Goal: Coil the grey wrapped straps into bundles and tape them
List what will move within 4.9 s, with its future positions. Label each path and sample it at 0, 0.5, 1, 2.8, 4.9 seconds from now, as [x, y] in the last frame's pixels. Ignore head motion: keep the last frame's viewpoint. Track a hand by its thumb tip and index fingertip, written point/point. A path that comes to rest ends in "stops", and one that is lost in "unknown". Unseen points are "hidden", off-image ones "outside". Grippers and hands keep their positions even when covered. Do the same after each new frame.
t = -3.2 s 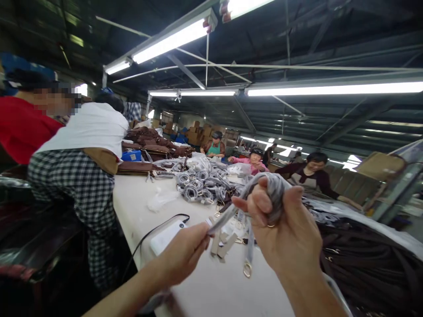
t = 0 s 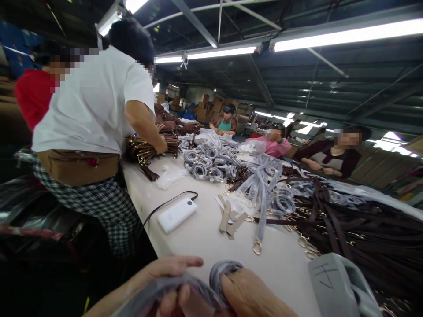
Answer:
grey wrapped strap with gold clasps: [215, 280] [237, 273] [267, 264] [249, 290] [250, 265]
left hand: [187, 271]/[202, 268] [217, 295]/[215, 237] [258, 269]/[256, 280] [233, 303]/[236, 284] [250, 266]/[268, 248]

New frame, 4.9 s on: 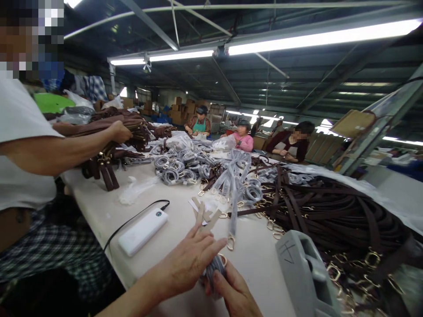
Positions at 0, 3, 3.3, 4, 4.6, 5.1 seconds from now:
grey wrapped strap with gold clasps: [213, 271] hidden hidden [198, 217] [219, 232] [228, 231]
paper band strip: hidden [203, 194] [207, 190] [226, 236] [226, 243] [226, 245]
right hand: [215, 270]/[206, 274] [201, 194]/[202, 196] [205, 182]/[206, 186] [221, 228]/[221, 236] [218, 237]/[217, 241] [215, 237]/[216, 244]

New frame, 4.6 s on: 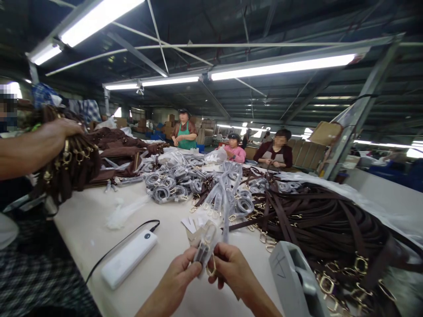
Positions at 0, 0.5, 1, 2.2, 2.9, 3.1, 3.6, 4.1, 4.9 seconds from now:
grey wrapped strap with gold clasps: [206, 251] [214, 249] [198, 244] [207, 276] [211, 272] [212, 271] [208, 283] stops
paper band strip: [213, 262] [212, 264] [202, 269] [203, 287] [207, 270] [207, 274] [206, 274] [208, 270] [209, 273]
left hand: [206, 264]/[212, 270] [209, 265]/[212, 277] [197, 257]/[195, 266] [196, 289]/[211, 245] [205, 284]/[212, 270] [205, 283]/[211, 280] [204, 283]/[208, 285] [205, 279]/[210, 279] [209, 286]/[211, 273]
right hand: [205, 257]/[205, 261] [201, 256]/[203, 265] [202, 285]/[204, 279] [207, 283]/[207, 290] [207, 270]/[209, 263] [208, 271]/[206, 272] [212, 268]/[207, 279] stops

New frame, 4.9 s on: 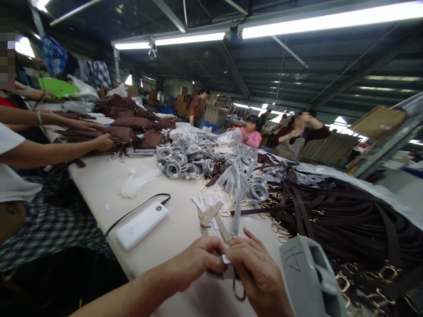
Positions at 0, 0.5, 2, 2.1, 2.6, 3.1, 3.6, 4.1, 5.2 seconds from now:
grey wrapped strap with gold clasps: [225, 266] [229, 275] [234, 243] [231, 241] [229, 233] [249, 245] [251, 252] stops
paper band strip: [225, 259] [228, 277] [225, 251] [223, 249] [221, 242] [244, 253] [246, 262] stops
piece of clear tape: hidden hidden [350, 306] [347, 305] outside [308, 299] [251, 273] [252, 268] hidden
left hand: [225, 271]/[227, 258] [229, 287]/[231, 266] [229, 251]/[226, 262] [227, 251]/[224, 260] [224, 243]/[219, 253] [252, 255]/[244, 268] [250, 268]/[248, 276] [250, 266]/[249, 276] [246, 254]/[243, 270]
right hand: [234, 255]/[228, 265] [238, 289]/[226, 281] [346, 295]/outside [342, 293]/[343, 316] outside outside [253, 274]/[256, 302] [251, 267]/[256, 294] [254, 280]/[255, 275]

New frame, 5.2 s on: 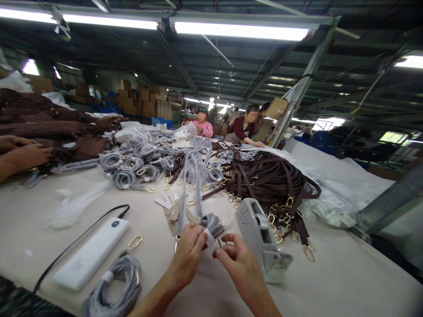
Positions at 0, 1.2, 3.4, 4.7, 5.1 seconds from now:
grey wrapped strap with gold clasps: [182, 210] [182, 210] [182, 210] [186, 218] [195, 224]
left hand: [207, 232]/[207, 246] [217, 242]/[219, 234] unknown
right hand: [215, 249]/[216, 245] [217, 242]/[215, 234] [153, 142]/[149, 146] [213, 258]/[206, 249] [202, 255]/[193, 241]

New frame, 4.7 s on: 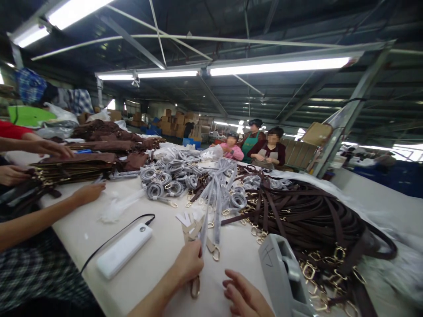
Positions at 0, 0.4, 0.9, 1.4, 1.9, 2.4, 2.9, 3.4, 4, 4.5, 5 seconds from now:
grey wrapped strap with gold clasps: [203, 236] [210, 244] [224, 264] [222, 269] [223, 269] [224, 270] [229, 294] [217, 283] [213, 286] [245, 286] [273, 274]
left hand: [196, 259]/[202, 256] [218, 281]/[218, 275] [215, 267]/[235, 257] [217, 256]/[227, 261] [218, 256]/[227, 259] [219, 255]/[227, 260] [237, 302]/[221, 297] [228, 299]/[214, 298] [224, 303]/[212, 306] [238, 277]/[248, 250] [237, 275]/[249, 275]
right hand: [225, 287]/[220, 278] [213, 277]/[207, 262] [225, 296]/[221, 286] [236, 294]/[222, 300] [233, 299]/[228, 287] [233, 291]/[236, 302] [245, 290]/[232, 315] [233, 308]/outside [224, 299]/outside unknown

